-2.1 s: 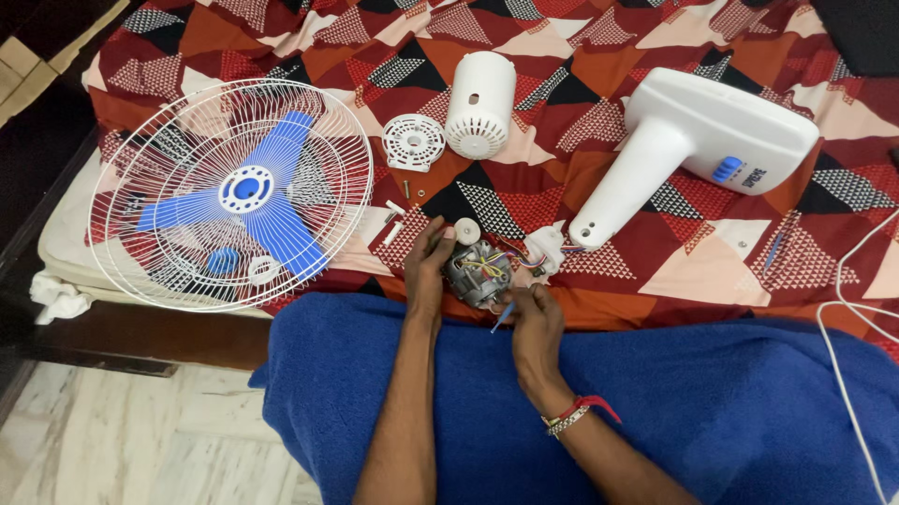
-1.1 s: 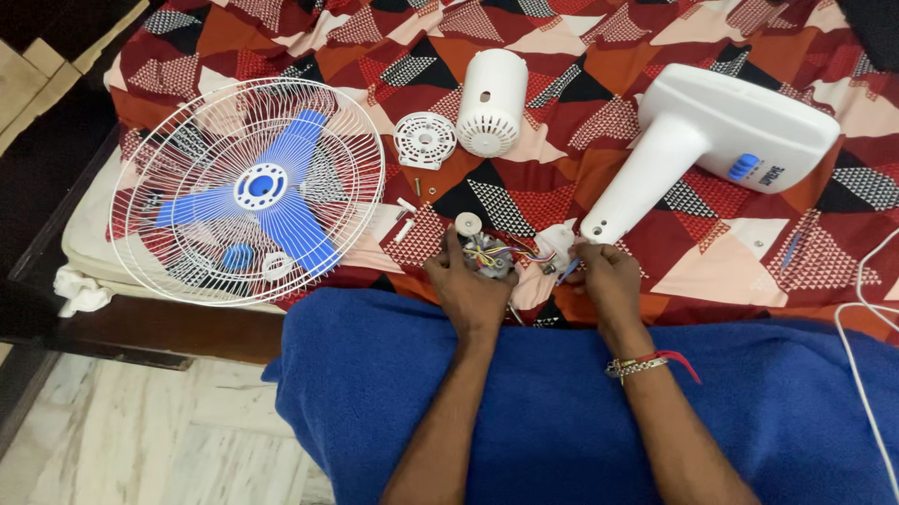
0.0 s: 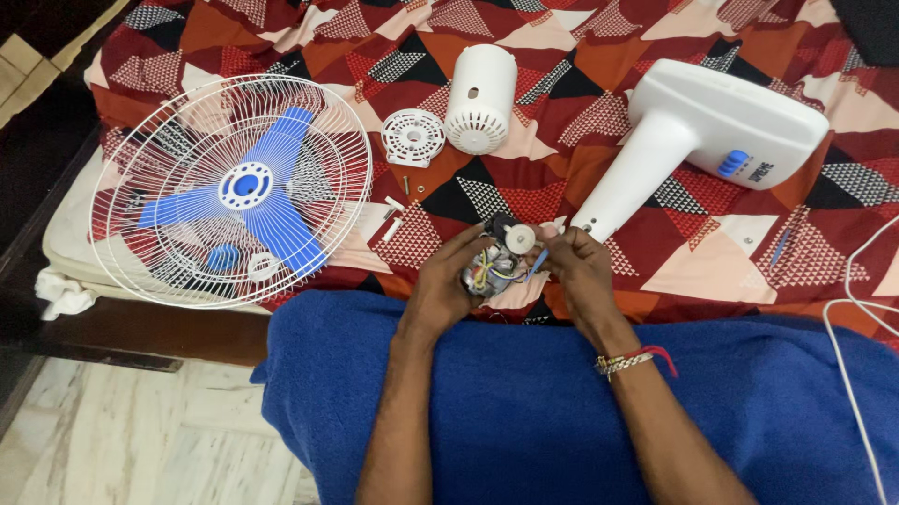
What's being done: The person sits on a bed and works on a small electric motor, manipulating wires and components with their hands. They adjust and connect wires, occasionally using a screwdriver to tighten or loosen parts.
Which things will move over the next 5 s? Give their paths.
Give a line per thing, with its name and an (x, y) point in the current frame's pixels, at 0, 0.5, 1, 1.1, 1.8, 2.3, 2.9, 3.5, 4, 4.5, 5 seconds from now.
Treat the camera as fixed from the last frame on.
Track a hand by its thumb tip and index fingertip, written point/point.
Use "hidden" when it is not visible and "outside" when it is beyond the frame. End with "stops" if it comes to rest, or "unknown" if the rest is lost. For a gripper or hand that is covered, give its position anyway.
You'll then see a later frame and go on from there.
small fan motor with wires: (494, 264) (494, 261) (477, 253) (473, 253) (489, 267) (487, 258) (485, 262) (489, 265) (485, 262) (484, 270) (484, 270)
small blue screwdriver: (539, 262) (539, 263) (549, 254) (548, 254) (554, 250) (540, 272) (516, 305) hidden hidden hidden hidden
white plastic neck bracket: (552, 234) (549, 240) (537, 248) (537, 248) (544, 247) (547, 244) (553, 247) (551, 255) (541, 250) (545, 249) (549, 252)
left hand: (488, 300)/(492, 242) (513, 307)/(473, 231) (473, 263)/(466, 225) (465, 266)/(461, 229) (482, 279)/(483, 234) (485, 272)/(474, 225) (493, 287)/(470, 227) (489, 290)/(466, 215) (493, 272)/(466, 215) (410, 241)/(403, 230) (415, 263)/(412, 254)
right hand: (551, 236)/(546, 248) (550, 235)/(546, 248) (571, 225)/(557, 230) (568, 221)/(557, 236) (559, 229)/(568, 234) (544, 244)/(548, 254) (504, 273)/(513, 282) (606, 222)/(599, 226) (538, 238)/(576, 207) (547, 240)/(555, 219) (568, 240)/(568, 221)

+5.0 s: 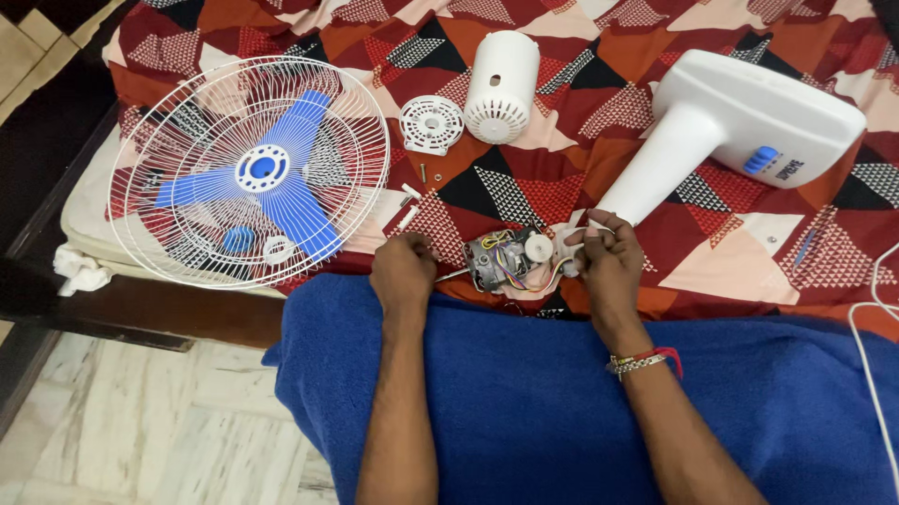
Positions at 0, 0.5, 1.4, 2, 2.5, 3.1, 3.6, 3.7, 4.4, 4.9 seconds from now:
left hand: (432, 252)/(429, 243) (487, 289)/(488, 231) (485, 266)/(464, 206) (506, 249)/(503, 230) stops
right hand: (589, 234)/(589, 215) (530, 290)/(518, 272) (500, 305)/(501, 293) (555, 232)/(555, 221) (531, 237)/(530, 227) (531, 237)/(526, 228) (528, 239)/(523, 229) stops

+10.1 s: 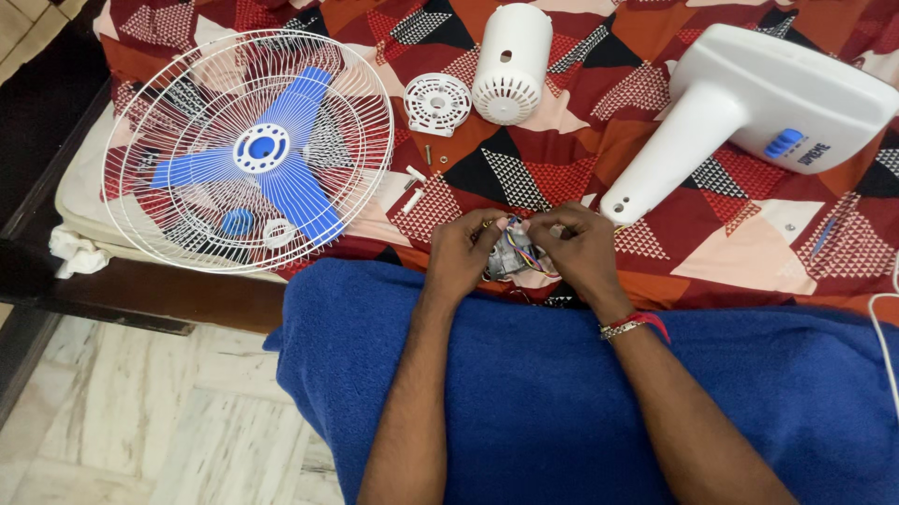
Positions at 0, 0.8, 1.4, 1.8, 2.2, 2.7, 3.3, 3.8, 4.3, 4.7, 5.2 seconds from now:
right hand: (528, 228)/(529, 223) (542, 232)/(542, 218) (536, 202)/(530, 194) (520, 205)/(517, 202) (538, 222)/(539, 215) (535, 228)/(534, 218) (533, 232)/(534, 225) (530, 229)/(527, 222) (527, 237)/(525, 223) (525, 230)/(525, 222) (532, 226)/(530, 218)

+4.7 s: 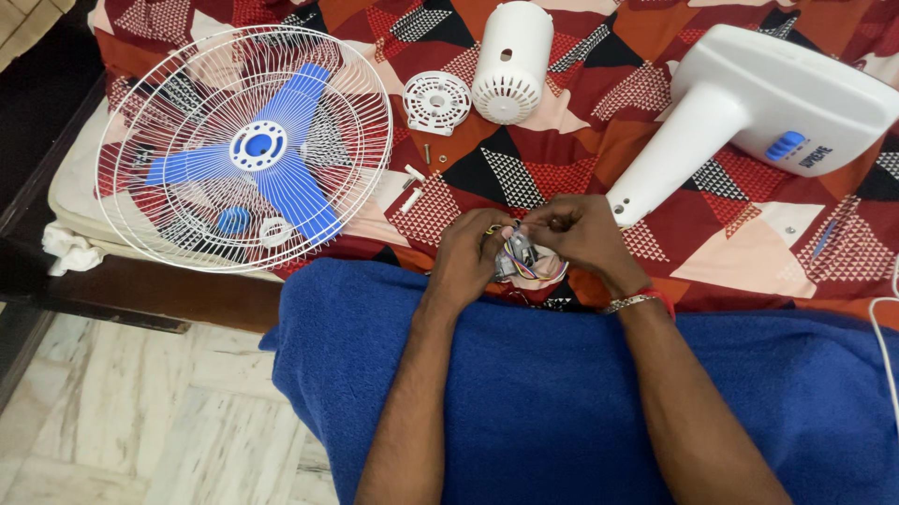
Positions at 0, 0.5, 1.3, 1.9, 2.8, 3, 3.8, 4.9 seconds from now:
right hand: (526, 230)/(526, 222) (533, 226)/(530, 218) (527, 228)/(526, 220) (525, 224)/(524, 195) (523, 226)/(524, 211) stops

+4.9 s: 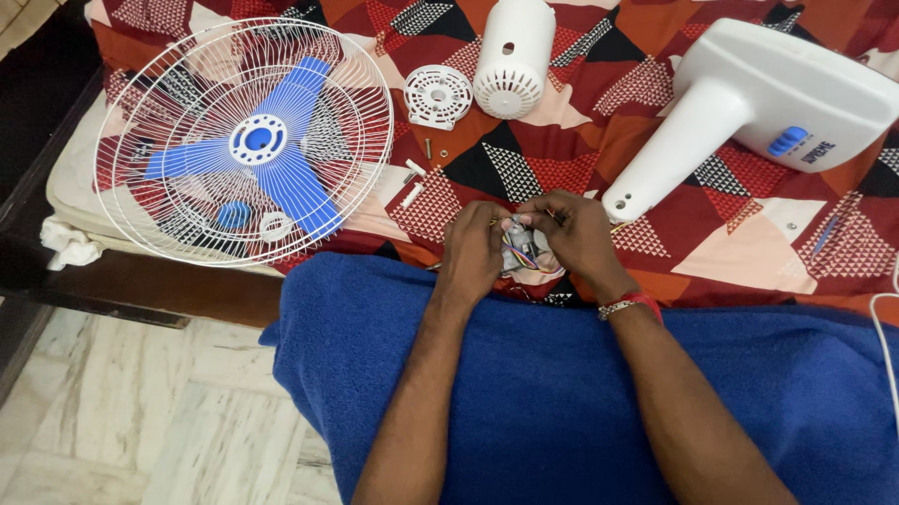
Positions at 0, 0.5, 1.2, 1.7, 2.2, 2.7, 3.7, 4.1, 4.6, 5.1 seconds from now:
left hand: (504, 221)/(504, 216) (497, 229)/(500, 219) (497, 226)/(499, 218) (498, 225)/(499, 221) (499, 227)/(500, 221) (497, 229)/(500, 221) (493, 243)/(494, 203) (491, 239)/(481, 196) (449, 232)/(442, 198) (447, 218)/(441, 201)
right hand: (524, 217)/(524, 211) (520, 218)/(521, 214) (520, 226)/(520, 212) (519, 223)/(537, 214) (523, 229)/(544, 200) (519, 224)/(561, 197) (530, 230)/(534, 192) (521, 215)/(527, 210) (511, 217)/(521, 192) (504, 219)/(533, 204)

